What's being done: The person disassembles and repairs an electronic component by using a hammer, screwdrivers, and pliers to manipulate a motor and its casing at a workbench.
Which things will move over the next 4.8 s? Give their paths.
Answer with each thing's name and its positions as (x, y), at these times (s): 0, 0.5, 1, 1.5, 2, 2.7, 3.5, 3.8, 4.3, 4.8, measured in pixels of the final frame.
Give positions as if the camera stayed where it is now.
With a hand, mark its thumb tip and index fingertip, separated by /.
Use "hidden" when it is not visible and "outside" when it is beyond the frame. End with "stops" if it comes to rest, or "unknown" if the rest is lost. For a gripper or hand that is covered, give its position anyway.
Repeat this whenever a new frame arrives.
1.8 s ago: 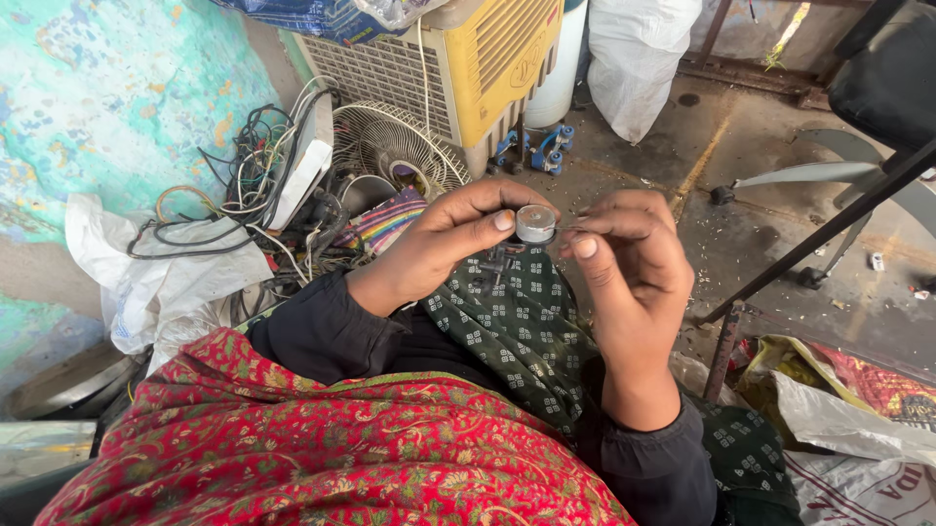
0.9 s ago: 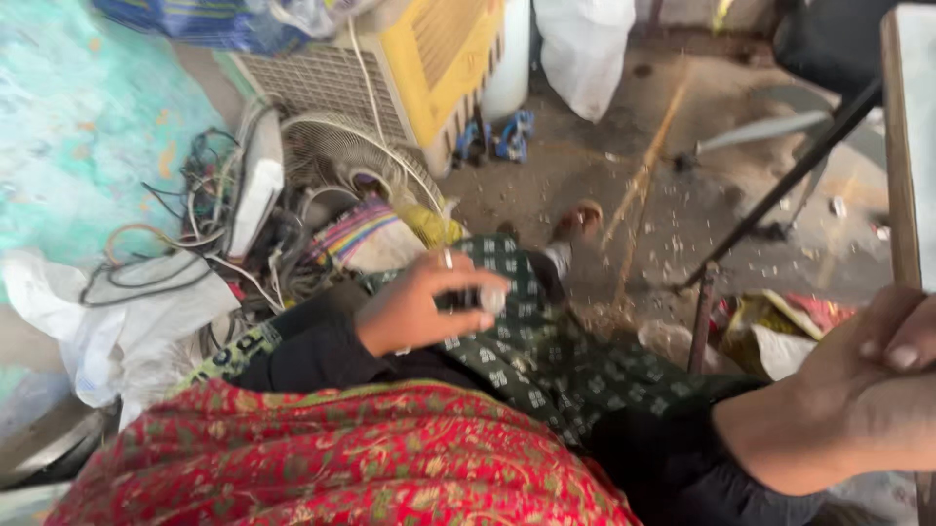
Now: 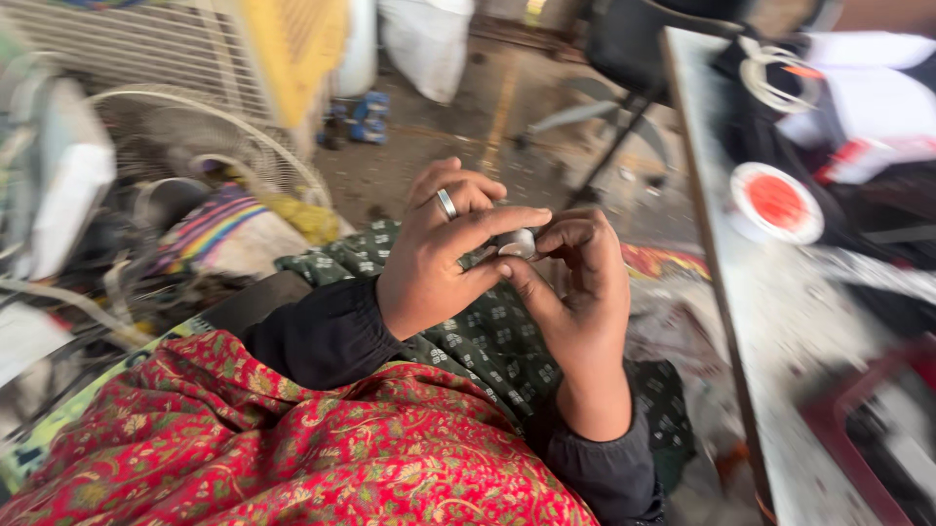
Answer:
small silver motor on a metal mechanism plate: (506, 244) (700, 455) outside outside outside outside outside outside outside outside
left hand: (517, 260)/(543, 213) (687, 471)/(746, 454) outside outside outside outside outside outside outside outside
right hand: (499, 266)/(540, 246) (689, 487)/(737, 499) outside outside outside outside outside outside outside outside

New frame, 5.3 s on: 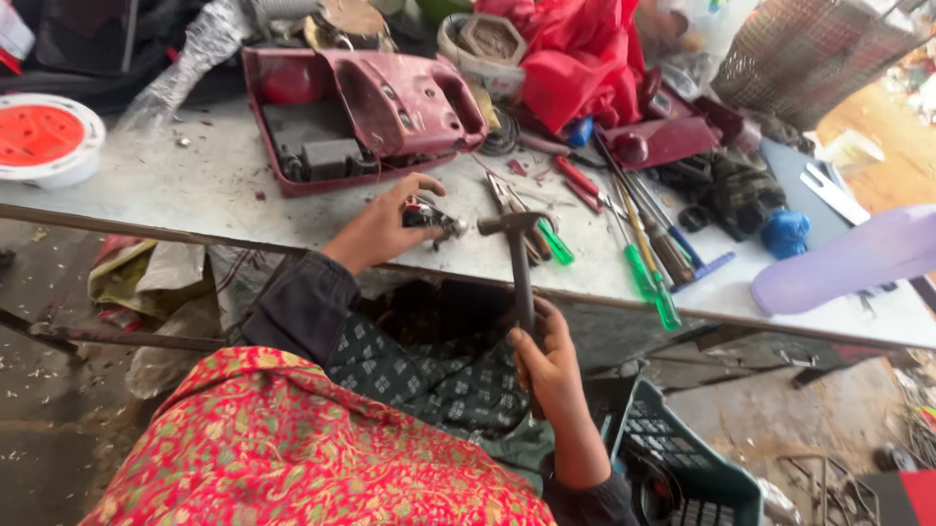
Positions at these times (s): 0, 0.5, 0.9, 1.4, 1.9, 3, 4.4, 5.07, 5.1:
small silver motor on a metal mechanism plate: (431, 219) (431, 212) (430, 211) (432, 216) (433, 215) (438, 214) (412, 254) (415, 363) (410, 367)
dark-handled hammer: (524, 300) (515, 301) (514, 305) (497, 317) (503, 328) (576, 277) (594, 272) stops
left hand: (441, 235)/(441, 194) (436, 231)/(438, 191) (431, 223)/(436, 182) (437, 233)/(440, 200) (436, 231)/(440, 195) (435, 230)/(439, 193) (400, 258)/(394, 233) (432, 431)/(420, 323) (442, 437)/(425, 334)
right hand: (517, 332)/(532, 298) (508, 338)/(521, 299) (502, 339)/(521, 296) (490, 350)/(505, 308) (493, 348)/(502, 316) (533, 314)/(560, 264) (527, 290)/(533, 256) (479, 405)/(494, 375) (475, 410)/(489, 380)

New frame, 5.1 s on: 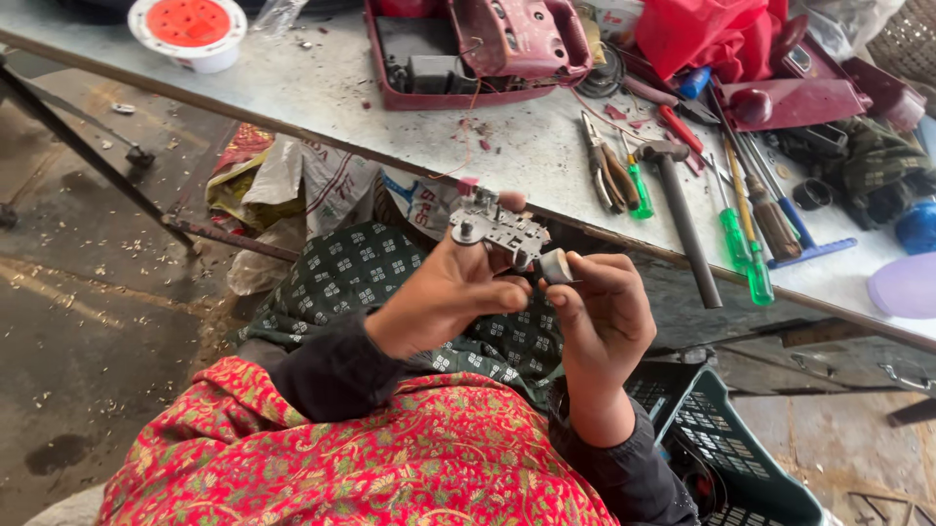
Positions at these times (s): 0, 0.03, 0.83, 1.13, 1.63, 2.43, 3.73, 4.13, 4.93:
small silver motor on a metal mechanism plate: (505, 234) (499, 237) (386, 310) (361, 299) (390, 259) (479, 264) (467, 294) (463, 291) (427, 283)
left hand: (513, 288)/(514, 200) (520, 296)/(518, 210) (432, 341)/(394, 268) (402, 331)/(374, 247) (397, 278)/(401, 241) (487, 307)/(466, 207) (503, 317)/(491, 296) (495, 315)/(493, 303) (435, 279)/(445, 287)
right hand: (555, 288)/(574, 261) (550, 291)/(569, 265) (462, 355)/(469, 368) (478, 350)/(472, 340) (536, 338)/(529, 263) (486, 335)/(500, 282) (502, 319)/(519, 285) (493, 321)/(509, 286) (441, 332)/(474, 311)

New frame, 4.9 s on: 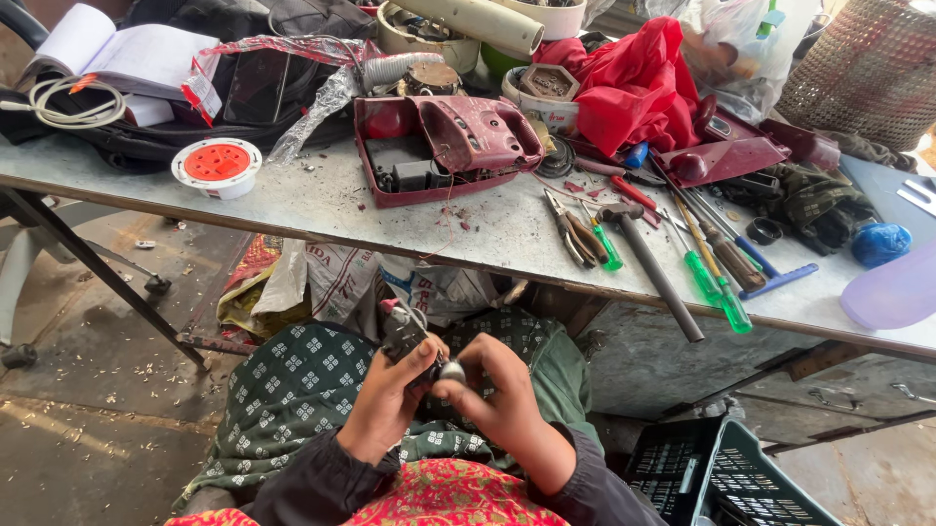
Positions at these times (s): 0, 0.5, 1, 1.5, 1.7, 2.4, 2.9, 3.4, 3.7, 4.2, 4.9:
small silver motor on a metal mechanism plate: (418, 348) (441, 352) (437, 379) (476, 395) (478, 396) (473, 391) (462, 362) (425, 344) (418, 349) (422, 322) (431, 298)
left hand: (425, 342)/(435, 351) (453, 372)/(426, 300) (458, 390)/(452, 372) (497, 409)/(487, 384) (491, 410)/(490, 396) (487, 427)/(495, 373) (480, 390)/(478, 354) (435, 358)/(429, 335) (423, 351)/(427, 327) (441, 392)/(446, 309) (444, 320)/(462, 304)
right hand: (435, 392)/(463, 368) (466, 362)/(473, 342) (464, 356)/(479, 352) (498, 353)/(506, 366) (502, 369)/(514, 382) (509, 342)/(512, 357) (493, 340)/(504, 303) (481, 341)/(481, 310) (477, 348)/(480, 331) (483, 336)/(482, 335) (657, 311)/(603, 266)

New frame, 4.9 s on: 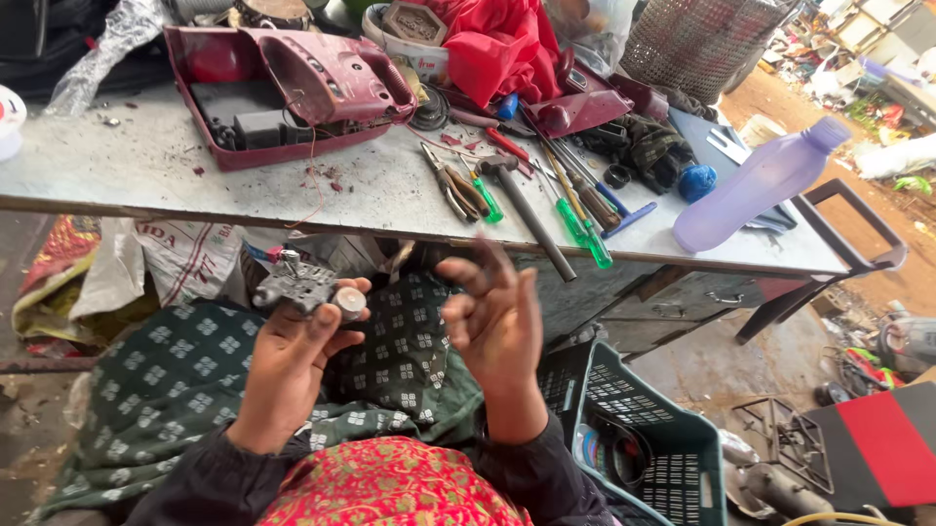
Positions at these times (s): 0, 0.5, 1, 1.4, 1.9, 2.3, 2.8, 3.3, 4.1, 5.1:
small silver motor on a metal mechanism plate: (307, 286) (374, 299) (383, 307) (321, 316) (357, 202) (368, 195) (370, 196) (365, 191) (363, 210) (375, 329)
dark-handled hammer: (529, 218) (529, 218) (529, 218) (529, 218) (521, 211) (521, 233) (559, 211) (448, 234) (535, 199) (518, 240)
left hand: (326, 310)/(347, 288) (398, 333)/(404, 322) (382, 329)/(354, 280) (333, 321)/(323, 307) (363, 208)/(358, 192) (371, 204)/(365, 188) (371, 199)/(365, 188) (366, 198)/(361, 189) (361, 207)/(360, 200) (370, 340)/(347, 314)
right hand: (548, 271)/(493, 231) (407, 343)/(419, 299) (431, 314)/(429, 286) (488, 281)/(462, 225) (532, 235)/(539, 210) (508, 261)/(513, 234) (535, 244)/(530, 241) (442, 267)/(447, 232) (533, 219)/(547, 180) (396, 350)/(404, 313)

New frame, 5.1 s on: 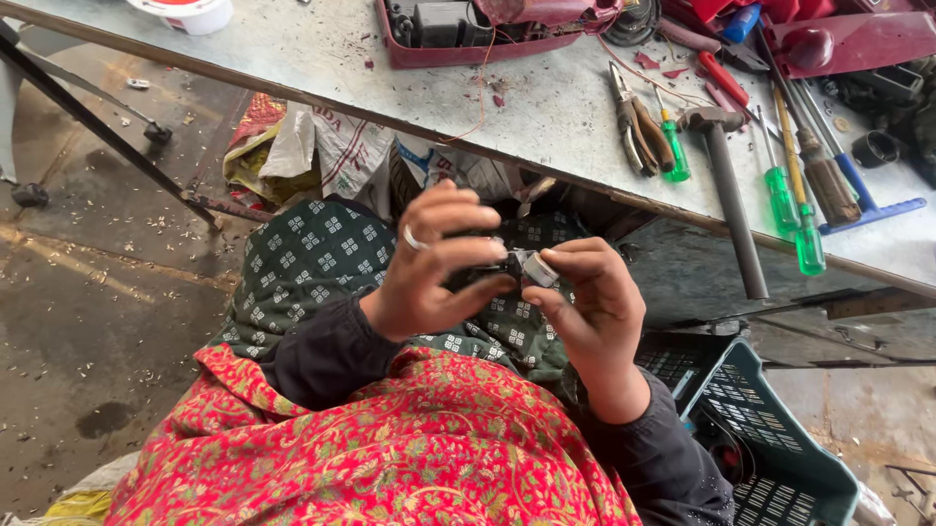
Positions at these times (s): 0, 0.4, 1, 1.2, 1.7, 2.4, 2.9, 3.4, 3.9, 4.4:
small silver motor on a metal mechanism plate: (512, 264) (492, 293) (492, 292) (482, 289) (472, 280) (476, 315) (468, 316) (467, 316) (492, 312) (499, 255)
left hand: (503, 274)/(487, 241) (517, 313)/(499, 278) (508, 300)/(505, 293) (496, 294)/(502, 297) (465, 274)/(487, 243) (481, 271)/(502, 260) (483, 278)/(510, 265) (479, 278)/(510, 271) (488, 291)/(521, 268) (501, 291)/(505, 254)
right hand: (527, 293)/(547, 256) (501, 322)/(529, 280) (523, 310)/(526, 284) (519, 307)/(519, 284) (511, 288)/(513, 266) (505, 285)/(512, 242) (525, 273)/(514, 246) (524, 283)/(524, 258) (539, 277)/(536, 268) (570, 230)/(571, 221)

